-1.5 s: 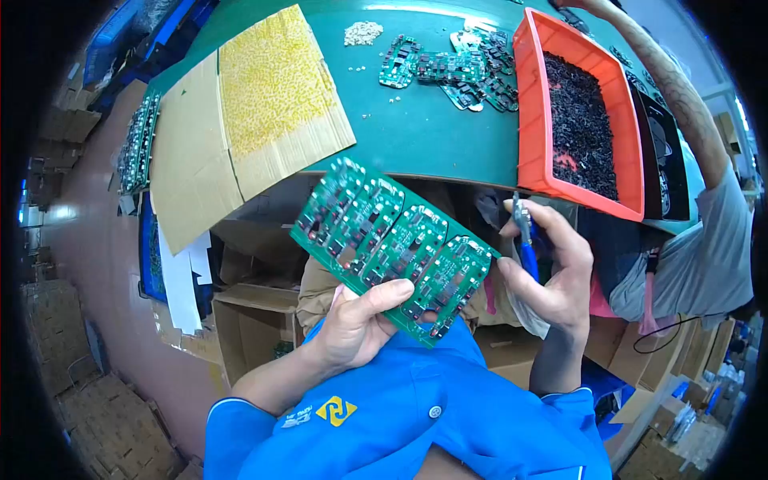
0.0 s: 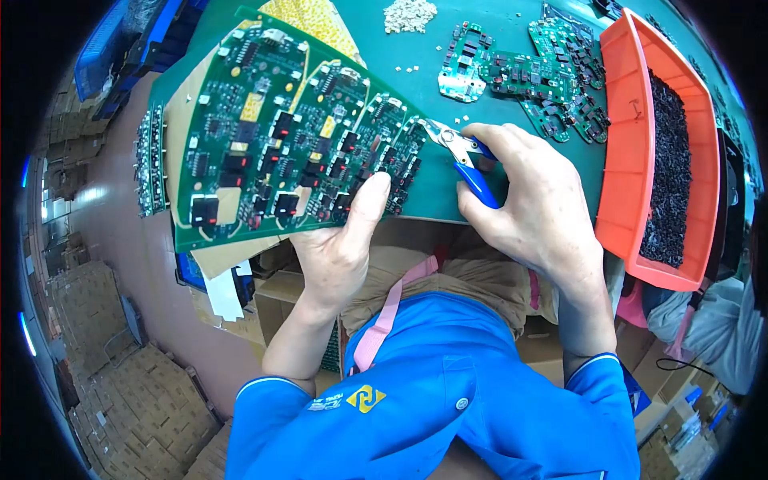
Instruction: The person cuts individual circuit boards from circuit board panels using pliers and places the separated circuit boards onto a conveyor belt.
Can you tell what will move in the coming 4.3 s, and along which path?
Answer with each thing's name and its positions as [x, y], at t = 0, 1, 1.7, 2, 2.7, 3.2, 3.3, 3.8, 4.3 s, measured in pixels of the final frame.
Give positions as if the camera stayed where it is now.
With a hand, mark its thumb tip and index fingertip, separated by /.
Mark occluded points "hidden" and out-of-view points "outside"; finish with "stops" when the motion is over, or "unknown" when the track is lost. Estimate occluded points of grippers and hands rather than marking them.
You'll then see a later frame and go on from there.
blue-handled cutting pliers: [466, 158] [474, 161] [468, 161] [466, 161] [472, 155] [477, 149] [478, 150] [481, 150] [496, 144]
green circuit board panel: [300, 138] [307, 148] [315, 150] [318, 153] [321, 144] [323, 145] [325, 145] [332, 147] [332, 143]
left hand: [380, 183]/[368, 144] [378, 193]/[369, 159] [380, 192]/[381, 166] [380, 192]/[379, 167] [385, 190]/[379, 155] [387, 192]/[377, 157] [387, 192]/[380, 156] [388, 193]/[377, 154] [387, 190]/[380, 150]
right hand: [481, 183]/[476, 132] [494, 191]/[492, 140] [490, 191]/[485, 145] [490, 190]/[485, 144] unknown

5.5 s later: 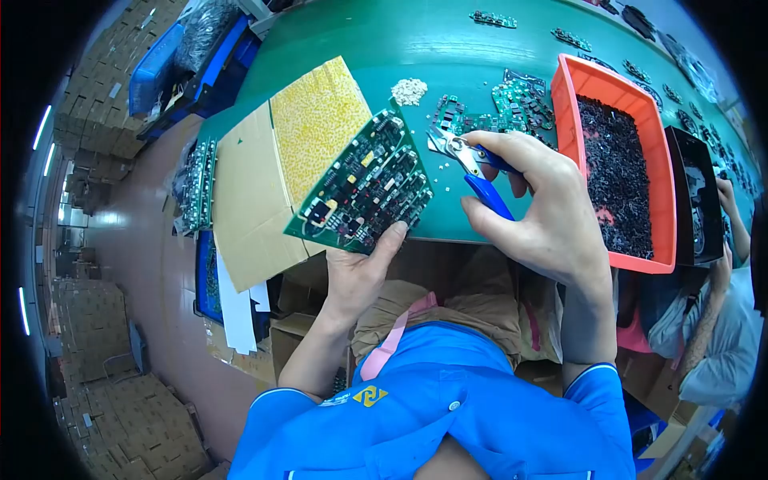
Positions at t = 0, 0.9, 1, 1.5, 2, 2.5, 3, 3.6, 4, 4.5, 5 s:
blue-handled cutting pliers: [472, 164] [488, 169] [490, 168] [506, 178] [494, 235] [483, 226] [505, 260] [497, 253] [499, 251] [512, 277] [502, 275]
green circuit board panel: [366, 190] [392, 195] [393, 194] [360, 174] [424, 265] [429, 256] [434, 262] [430, 258] stops
left hand: [399, 230]/[395, 198] [407, 223]/[407, 196] [408, 223]/[408, 197] [395, 224]/[389, 190] [434, 317]/[435, 251] [444, 312]/[443, 255] [442, 304]/[442, 246] [444, 302]/[445, 256] [451, 301]/[452, 252] [439, 294]/[435, 237] [446, 297]/[446, 247]
right hand: [480, 200]/[472, 140] [502, 202]/[493, 145] [504, 203]/[495, 147] [506, 217]/[503, 167] [483, 261]/[470, 230] [484, 253]/[486, 226] [495, 285]/[484, 255] [496, 278]/[490, 249] [501, 277]/[495, 247] [502, 302]/[493, 269] [496, 303]/[495, 273]

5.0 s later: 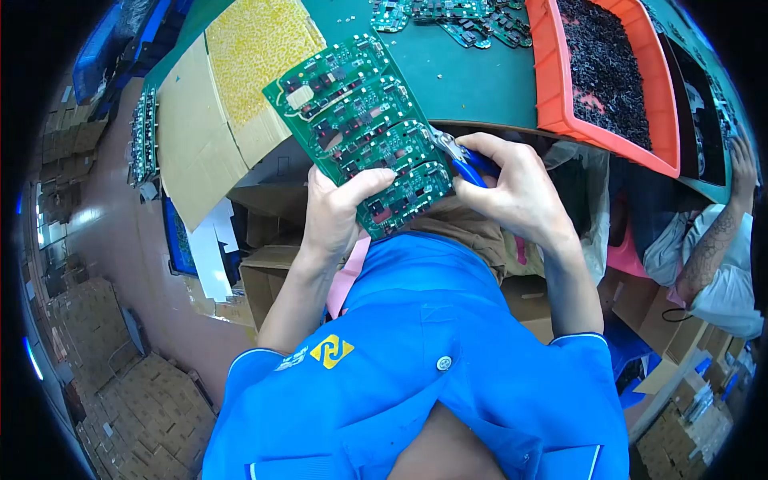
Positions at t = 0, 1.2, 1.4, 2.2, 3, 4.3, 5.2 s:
blue-handled cutting pliers: [463, 160] [545, 252] [575, 283] [479, 212] [457, 115] [497, 82] [501, 82]
green circuit board panel: [360, 134] [360, 141] [380, 147] [391, 209] [318, 30] outside outside
left hand: [386, 186]/[382, 127] [376, 189]/[370, 146] [392, 210]/[397, 162] [328, 219]/[342, 210] [296, 75]/[308, 63] outside outside
right hand: [458, 195]/[455, 160] [538, 269]/[545, 234] [565, 289]/[581, 270] [507, 223]/[479, 178] [451, 159]/[434, 115] [468, 102]/[484, 50] [471, 101]/[484, 47]

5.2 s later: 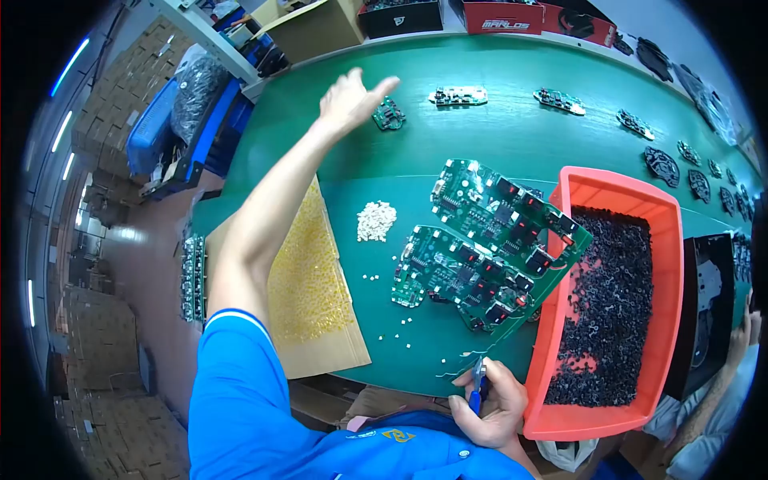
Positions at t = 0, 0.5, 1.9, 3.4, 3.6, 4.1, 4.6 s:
blue-handled cutting pliers: [478, 388] [475, 385] [439, 455] [502, 462] [431, 443] [427, 381] [429, 377]
green circuit board panel: [492, 246] [483, 245] [373, 423] hidden hidden hidden hidden
small green circuit board: [388, 114] [381, 98] hidden [384, 104] stops
small green circuit board: hidden hidden hidden [375, 364] [298, 290] [297, 116] [315, 114]
small green circuit board: hidden hidden hidden [370, 421] [302, 344] [288, 134] [286, 128]
left hand: [393, 86]/[358, 75] [363, 109]/[379, 91] [346, 416]/[359, 410] [354, 398]/[359, 382] [281, 317]/[279, 300] [288, 118]/[296, 115] [290, 114]/[294, 94]
right hand: [450, 400]/[473, 352] [448, 400]/[468, 353] [424, 472]/[422, 443] [498, 464]/[509, 450] [438, 440]/[431, 429] [425, 379]/[425, 353] [424, 378]/[429, 346]

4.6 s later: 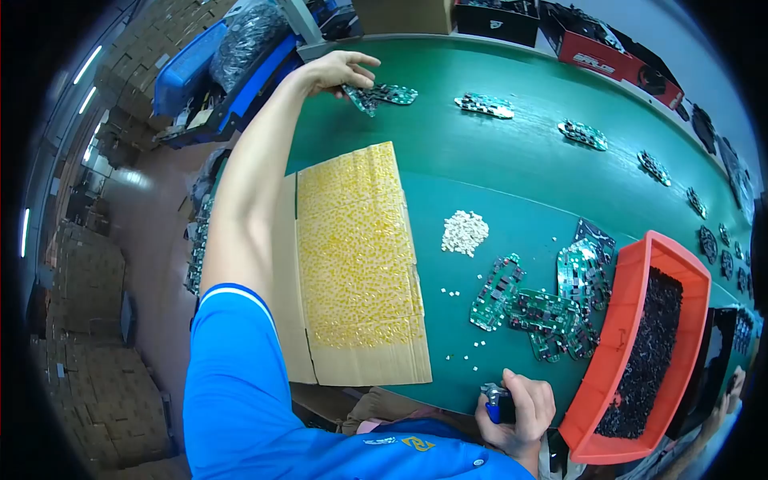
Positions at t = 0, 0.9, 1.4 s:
small green circuit board: [359, 100] [338, 86] [343, 93]
left hand: [370, 85]/[376, 65] [327, 99]/[348, 77] [343, 105]/[370, 82]

